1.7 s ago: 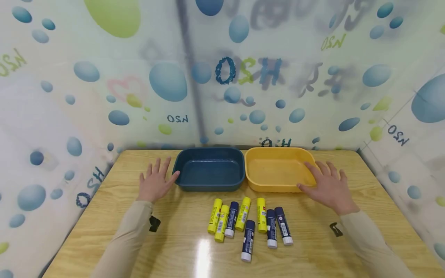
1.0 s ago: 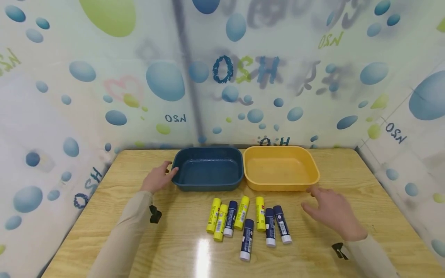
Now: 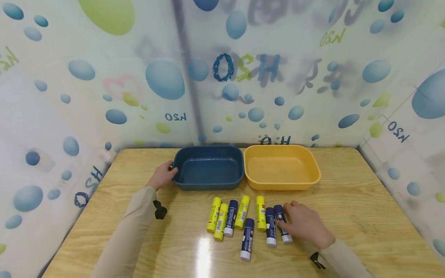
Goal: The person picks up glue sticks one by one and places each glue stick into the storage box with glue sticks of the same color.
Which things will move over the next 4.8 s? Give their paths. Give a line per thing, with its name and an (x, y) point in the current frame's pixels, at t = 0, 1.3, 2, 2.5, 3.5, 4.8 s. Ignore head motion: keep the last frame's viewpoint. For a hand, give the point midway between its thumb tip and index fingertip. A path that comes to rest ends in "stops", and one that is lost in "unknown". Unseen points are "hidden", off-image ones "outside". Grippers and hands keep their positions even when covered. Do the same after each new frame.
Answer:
dark blue glue stick: (282, 223) (281, 216) (280, 205) (279, 202) (278, 182) (266, 165)
right hand: (277, 219) (272, 210) (271, 198) (271, 196) (271, 178) (260, 163)

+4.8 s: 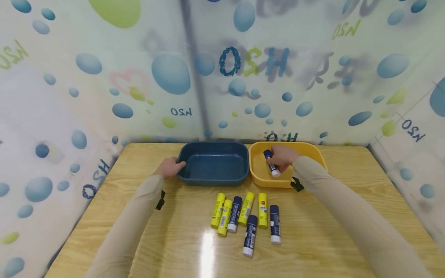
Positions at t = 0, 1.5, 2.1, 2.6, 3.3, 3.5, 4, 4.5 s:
dark blue glue stick: (272, 163) (257, 165) stops
right hand: (265, 160) (252, 163) (257, 161) (254, 169) (253, 183) (255, 195) (269, 216) (276, 225)

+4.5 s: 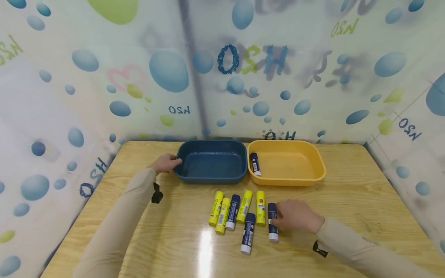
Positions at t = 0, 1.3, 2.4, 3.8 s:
dark blue glue stick: (273, 222) (271, 221) (278, 214) (281, 187)
right hand: (273, 223) (268, 222) (272, 214) (276, 187)

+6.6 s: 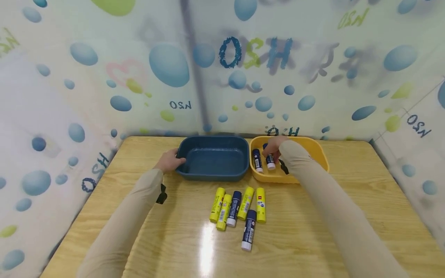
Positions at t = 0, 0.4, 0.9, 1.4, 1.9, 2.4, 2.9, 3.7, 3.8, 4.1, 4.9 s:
right hand: (263, 156) (262, 158) (260, 159) (263, 154) (264, 165) (262, 171) (260, 181) (260, 204) stops

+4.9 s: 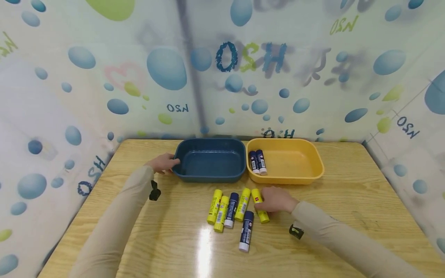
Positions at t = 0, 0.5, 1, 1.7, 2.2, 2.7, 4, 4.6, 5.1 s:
yellow glue stick: (260, 205) (261, 205) (261, 205) (255, 202) (246, 191) (240, 171) (229, 155) (227, 157) (228, 162)
right hand: (255, 207) (256, 207) (256, 207) (249, 203) (241, 192) (236, 173) (225, 155) (221, 156) (223, 158)

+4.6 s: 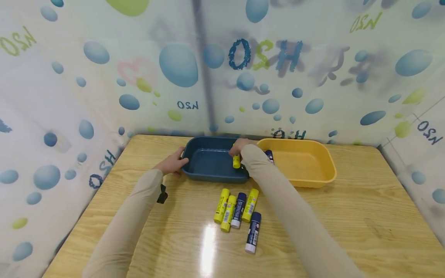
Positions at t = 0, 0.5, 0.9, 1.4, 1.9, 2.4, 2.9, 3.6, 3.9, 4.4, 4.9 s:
dark blue glue stick: (254, 232) (254, 232) (254, 232) (254, 232) (254, 232) (254, 232) (254, 232) (254, 232) (254, 232) (261, 231) (268, 215)
right hand: (230, 155) (231, 157) (232, 158) (232, 156) (235, 154) (244, 166) (249, 186) (255, 221) (253, 226) (254, 223) (257, 204)

